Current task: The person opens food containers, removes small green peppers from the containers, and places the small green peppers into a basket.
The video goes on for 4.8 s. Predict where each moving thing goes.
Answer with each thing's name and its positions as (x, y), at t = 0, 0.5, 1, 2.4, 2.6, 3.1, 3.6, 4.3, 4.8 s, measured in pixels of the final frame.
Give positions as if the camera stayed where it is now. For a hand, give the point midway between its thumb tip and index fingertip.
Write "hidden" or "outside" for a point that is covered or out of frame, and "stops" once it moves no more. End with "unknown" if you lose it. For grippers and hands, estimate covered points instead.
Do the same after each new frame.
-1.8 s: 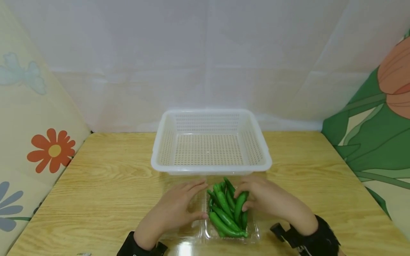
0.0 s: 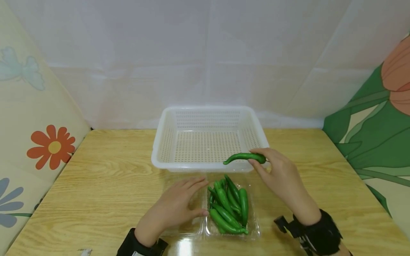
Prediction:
small green pepper: (245, 156) (250, 154) (249, 157) (232, 161) stops
right hand: (260, 157) (262, 154) (261, 156) (258, 159) (250, 165) (241, 181) (234, 193) (233, 196) (231, 196)

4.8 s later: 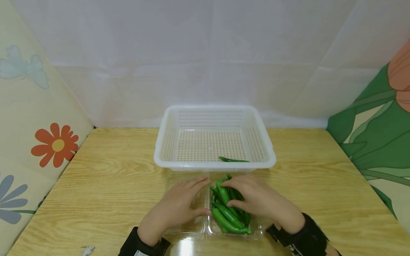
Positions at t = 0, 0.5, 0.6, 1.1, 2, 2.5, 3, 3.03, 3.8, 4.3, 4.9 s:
right hand: (233, 196) (231, 197) (230, 197) (230, 197) (227, 195) (229, 193) (228, 193) (228, 193) (226, 201) (227, 203) (230, 199)

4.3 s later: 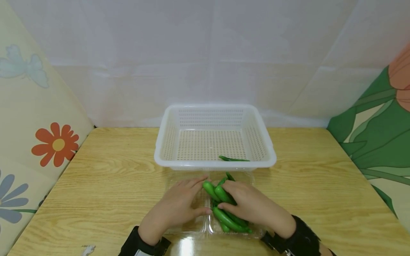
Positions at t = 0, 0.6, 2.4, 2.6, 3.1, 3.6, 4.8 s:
pair of small green peppers: (218, 193) (221, 190) (241, 168) (244, 162) (246, 159) (250, 154) (230, 157)
right hand: (228, 203) (230, 198) (252, 167) (255, 163) (259, 158) (261, 156) (260, 154)

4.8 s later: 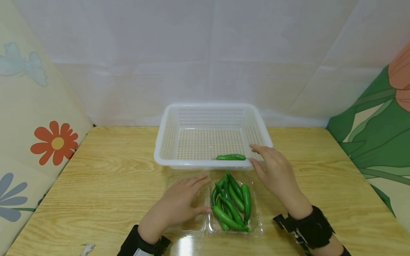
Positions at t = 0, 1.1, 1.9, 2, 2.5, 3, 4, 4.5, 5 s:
right hand: (260, 153) (251, 164) (239, 190) (239, 192) (238, 198) (238, 200) (238, 202) (237, 204) (234, 208)

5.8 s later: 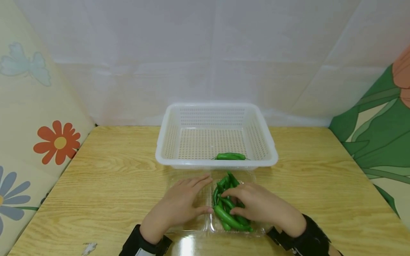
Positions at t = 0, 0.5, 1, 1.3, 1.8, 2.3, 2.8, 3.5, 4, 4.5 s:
small green pepper: (233, 207) (232, 202) (232, 197) (231, 192) (232, 188) (231, 185) (231, 183) (231, 179) (235, 171) (244, 159)
right hand: (234, 207) (231, 202) (230, 196) (231, 192) (230, 187) (232, 184) (234, 183) (238, 177) (242, 169) (253, 158)

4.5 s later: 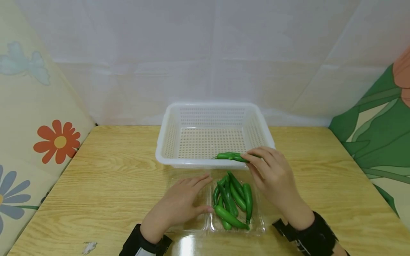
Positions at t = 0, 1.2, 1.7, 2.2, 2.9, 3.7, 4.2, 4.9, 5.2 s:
right hand: (253, 158) (259, 156) (259, 156) (259, 156) (258, 156) (241, 179) (241, 195) (240, 207) (241, 212)

